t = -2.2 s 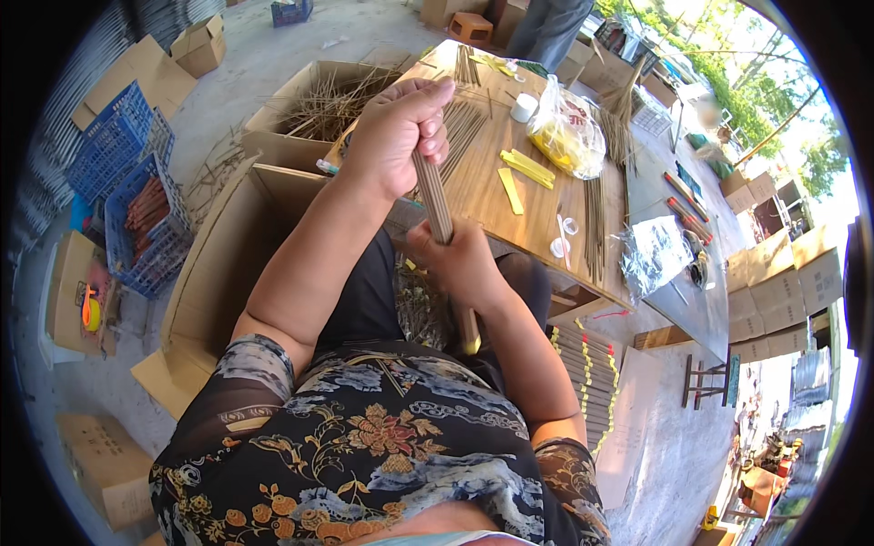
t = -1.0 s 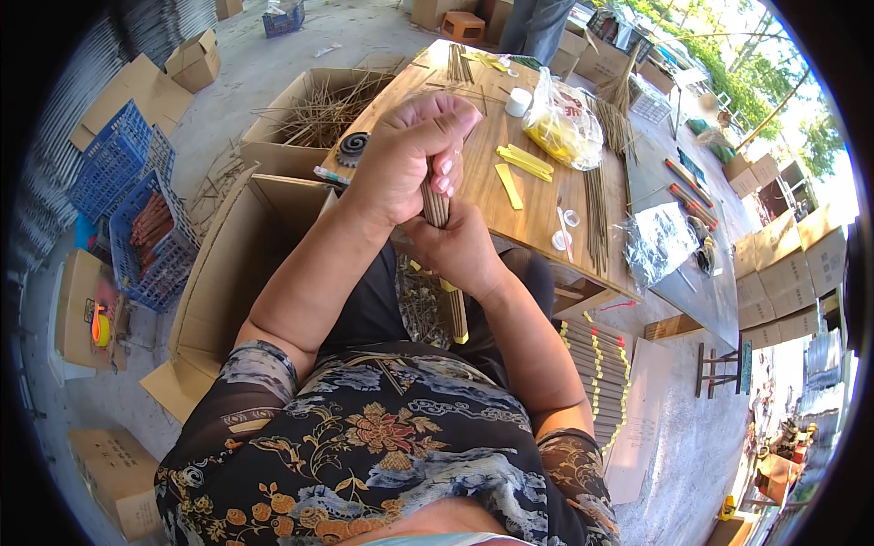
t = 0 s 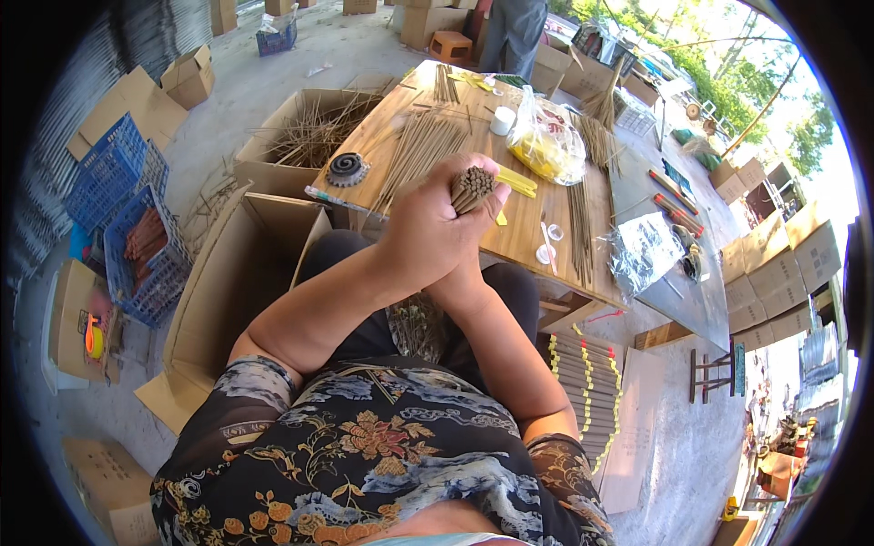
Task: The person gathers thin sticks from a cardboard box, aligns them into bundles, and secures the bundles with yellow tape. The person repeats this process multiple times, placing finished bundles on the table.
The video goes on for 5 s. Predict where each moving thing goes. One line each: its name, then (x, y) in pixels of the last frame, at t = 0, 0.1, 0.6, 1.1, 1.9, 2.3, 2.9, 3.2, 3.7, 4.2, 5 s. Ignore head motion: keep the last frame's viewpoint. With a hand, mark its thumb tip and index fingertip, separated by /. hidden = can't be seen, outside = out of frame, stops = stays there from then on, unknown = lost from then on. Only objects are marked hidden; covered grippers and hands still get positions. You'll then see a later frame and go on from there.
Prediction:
bundle of brown sticks with yellow bands: (467, 194) (467, 190) (456, 274) (357, 338) (345, 290) (341, 282) (336, 284) (336, 274) (341, 286) (330, 322) (386, 290)
yellow paper strip: (501, 217) (501, 217) (501, 217) (501, 217) (501, 217) (492, 197) (493, 198) (470, 202) (410, 243) (427, 288) (428, 290)
left hand: (502, 192)/(492, 175) (497, 189)/(487, 167) (461, 281)/(469, 256) (442, 276)/(444, 299) (398, 232)/(400, 256) (394, 231)/(398, 253) (393, 230)/(395, 254) (385, 209)/(401, 220) (397, 212)/(413, 231) (405, 257)/(416, 260) (408, 266)/(423, 270)
right hand: (407, 228)/(410, 196) (414, 233)/(418, 195) (453, 241)/(466, 243) (439, 253)/(445, 263) (466, 195)/(468, 190) (500, 211)/(503, 214) (500, 208)/(505, 210) (474, 208)/(473, 208) (416, 254)/(419, 237) (422, 274)/(417, 279) (422, 273)/(418, 289)

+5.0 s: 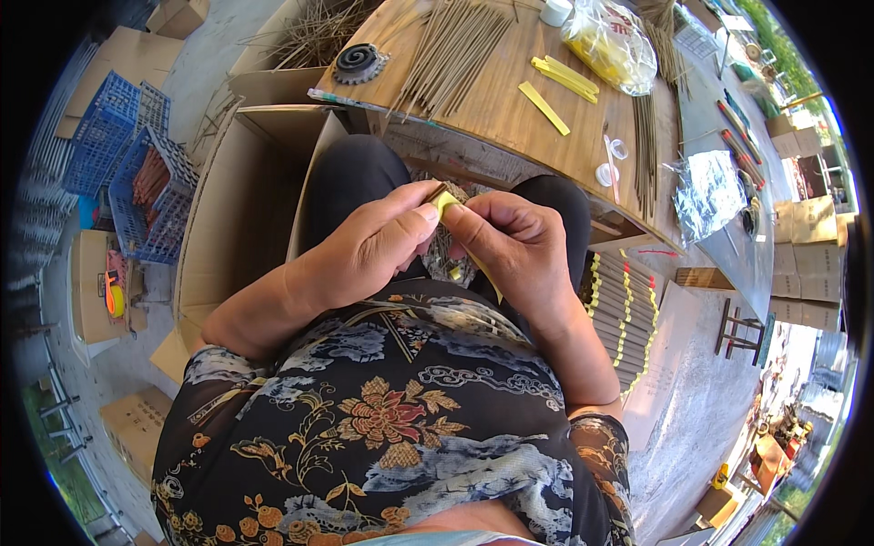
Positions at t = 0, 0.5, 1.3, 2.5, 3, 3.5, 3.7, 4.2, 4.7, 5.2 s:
bundle of brown sticks with yellow bands: (403, 235) (405, 234) (453, 208) (476, 241) (475, 230) (472, 228) (473, 225) (487, 264) (477, 288) (464, 310)
yellow paper strip: (462, 239) (471, 249) (464, 207) (483, 232) (483, 219) (478, 218) (479, 214) (467, 215) (491, 249) (488, 291)
left hand: (433, 206)/(455, 201) (436, 202)/(460, 202) (450, 221)/(446, 184) (473, 238)/(477, 184) (472, 232)/(468, 176) (473, 237)/(452, 166) (475, 235)/(455, 161) (493, 265)/(482, 184) (504, 279)/(497, 213) (491, 292)/(502, 229)
right hand: (453, 213)/(449, 232) (453, 219)/(451, 238) (464, 228)/(472, 233) (477, 260)/(487, 245) (479, 249)/(491, 250) (492, 247)/(521, 225) (485, 247)/(486, 254) (501, 276)/(484, 246) (511, 289)/(497, 276) (505, 295)/(499, 283)

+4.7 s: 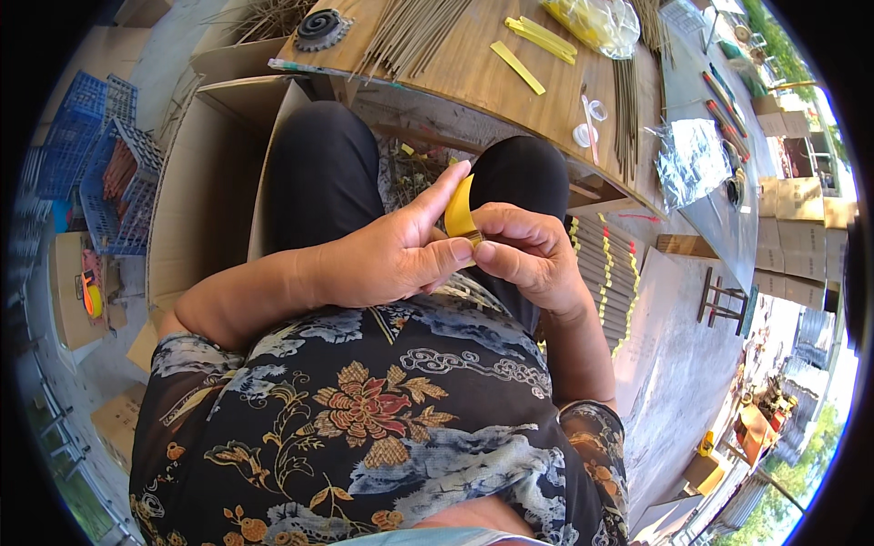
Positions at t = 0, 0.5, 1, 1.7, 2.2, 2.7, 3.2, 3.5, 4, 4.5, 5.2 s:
bundle of brown sticks with yellow bands: (444, 253) (431, 277) (408, 280) (452, 196) (410, 250) (426, 253) (560, 207) (566, 151) (549, 136) (536, 131) (527, 128)
yellow paper strip: (460, 212) (459, 256) (465, 282) (442, 193) (447, 218) (473, 222) (554, 196) (602, 98) (582, 87) (572, 94) (568, 66)
flat glue spatula stick: (590, 128) (590, 128) (590, 128) (590, 128) (590, 128) (590, 128) (590, 128) (587, 124) (621, 148) (606, 146) (613, 159)
left hand: (472, 242)/(464, 173) (459, 257)/(471, 189) (475, 234)/(504, 216) (444, 199)/(448, 195) (435, 194)/(454, 220) (465, 202)/(476, 223) (570, 204)/(548, 219) (611, 85)/(595, 96) (581, 76)/(580, 82) (570, 85)/(570, 93) (551, 46)/(572, 59)
right hand: (481, 253)/(465, 239) (474, 259)/(467, 246) (488, 274)/(473, 262) (450, 223)/(463, 226) (450, 242)/(468, 229) (467, 251)/(497, 198) (545, 238)/(569, 184) (594, 146)/(601, 159) (640, 171)/(641, 167) (618, 162)/(618, 160) (625, 179)/(623, 179)

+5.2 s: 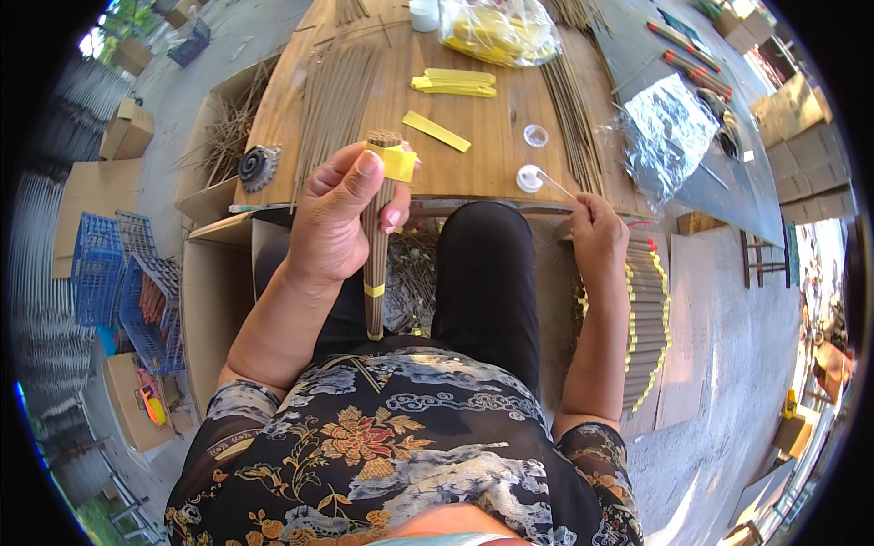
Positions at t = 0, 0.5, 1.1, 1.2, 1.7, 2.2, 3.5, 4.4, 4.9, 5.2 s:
bundle of brown sticks with yellow bands: (374, 259) (334, 290) (311, 318) (309, 318) (307, 317) (305, 313) (312, 313) (342, 265) (340, 291) (328, 292)
yellow paper strip: (395, 162) (325, 167) (284, 200) (284, 200) (279, 193) (280, 187) (284, 194) (368, 168) (338, 207) (313, 211)
flat glue spatula stick: (560, 187) (468, 181) (377, 200) (372, 207) (371, 216) (388, 214) (367, 228) (526, 165) (529, 172) (529, 172)
left hand: (362, 157)/(400, 148) (286, 166)/(347, 163) (262, 196)/(336, 186) (259, 200)/(332, 182) (254, 200)/(312, 181) (246, 183)/(313, 174) (251, 198)/(317, 182) (344, 162)/(373, 166) (297, 205)/(354, 196) (298, 225)/(330, 218)
right hand: (580, 204)/(580, 203) (541, 220)/(524, 202) (456, 229)/(432, 217) (450, 234)/(427, 224) (452, 236)/(425, 226) (476, 256)/(455, 229) (448, 254)/(424, 241) (544, 186)/(541, 189) (348, 308)/(345, 265) (330, 298)/(347, 276)

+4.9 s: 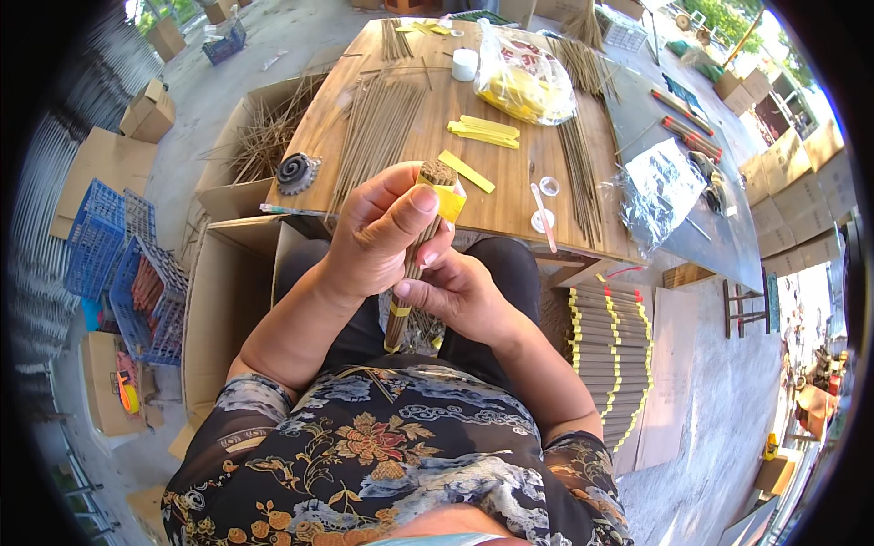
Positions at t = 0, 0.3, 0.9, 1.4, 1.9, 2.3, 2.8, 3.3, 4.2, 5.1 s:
bundle of brown sticks with yellow bands: (410, 276) (392, 278) (392, 275) (394, 275) (393, 266) (369, 239) (415, 232) (606, 210) (630, 380) (600, 393)
yellow paper strip: (445, 199) (414, 201) (389, 191) (391, 186) (381, 173) (288, 108) hidden hidden (675, 383) hidden
left hand: (419, 188)/(452, 196) (407, 206)/(419, 212) (414, 192)/(380, 218) (407, 179)/(394, 201) (410, 166)/(383, 152) (329, 99)/(330, 102) (313, 63)/(348, 77) (494, 245)/(506, 251) (471, 194)/(466, 194) (456, 186)/(449, 186)
right hand: (400, 299)/(399, 264) (380, 291)/(397, 275) (375, 275)/(385, 251) (381, 268)/(389, 251) (380, 259)/(396, 245) (397, 271)/(401, 237) (433, 261)/(414, 268) (610, 220)/(587, 206) (629, 371)/(620, 371) (586, 363)/(580, 374)

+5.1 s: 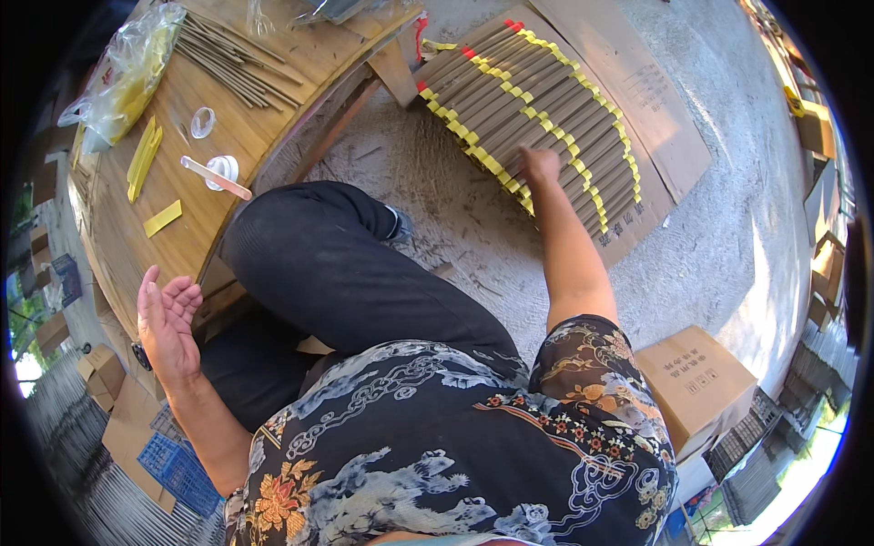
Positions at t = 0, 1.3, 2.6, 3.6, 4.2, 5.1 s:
left hand: (150, 284)/(160, 265) (168, 398)/(169, 392) (317, 345)/(315, 349) (314, 344)/(312, 345) (312, 342)/(314, 339) (246, 426)/(246, 421)
right hand: (517, 146)/(522, 163) (444, 163)/(453, 169) (436, 153)/(444, 156) (438, 155)/(447, 158) (440, 156)/(447, 157) (435, 157)/(440, 159)

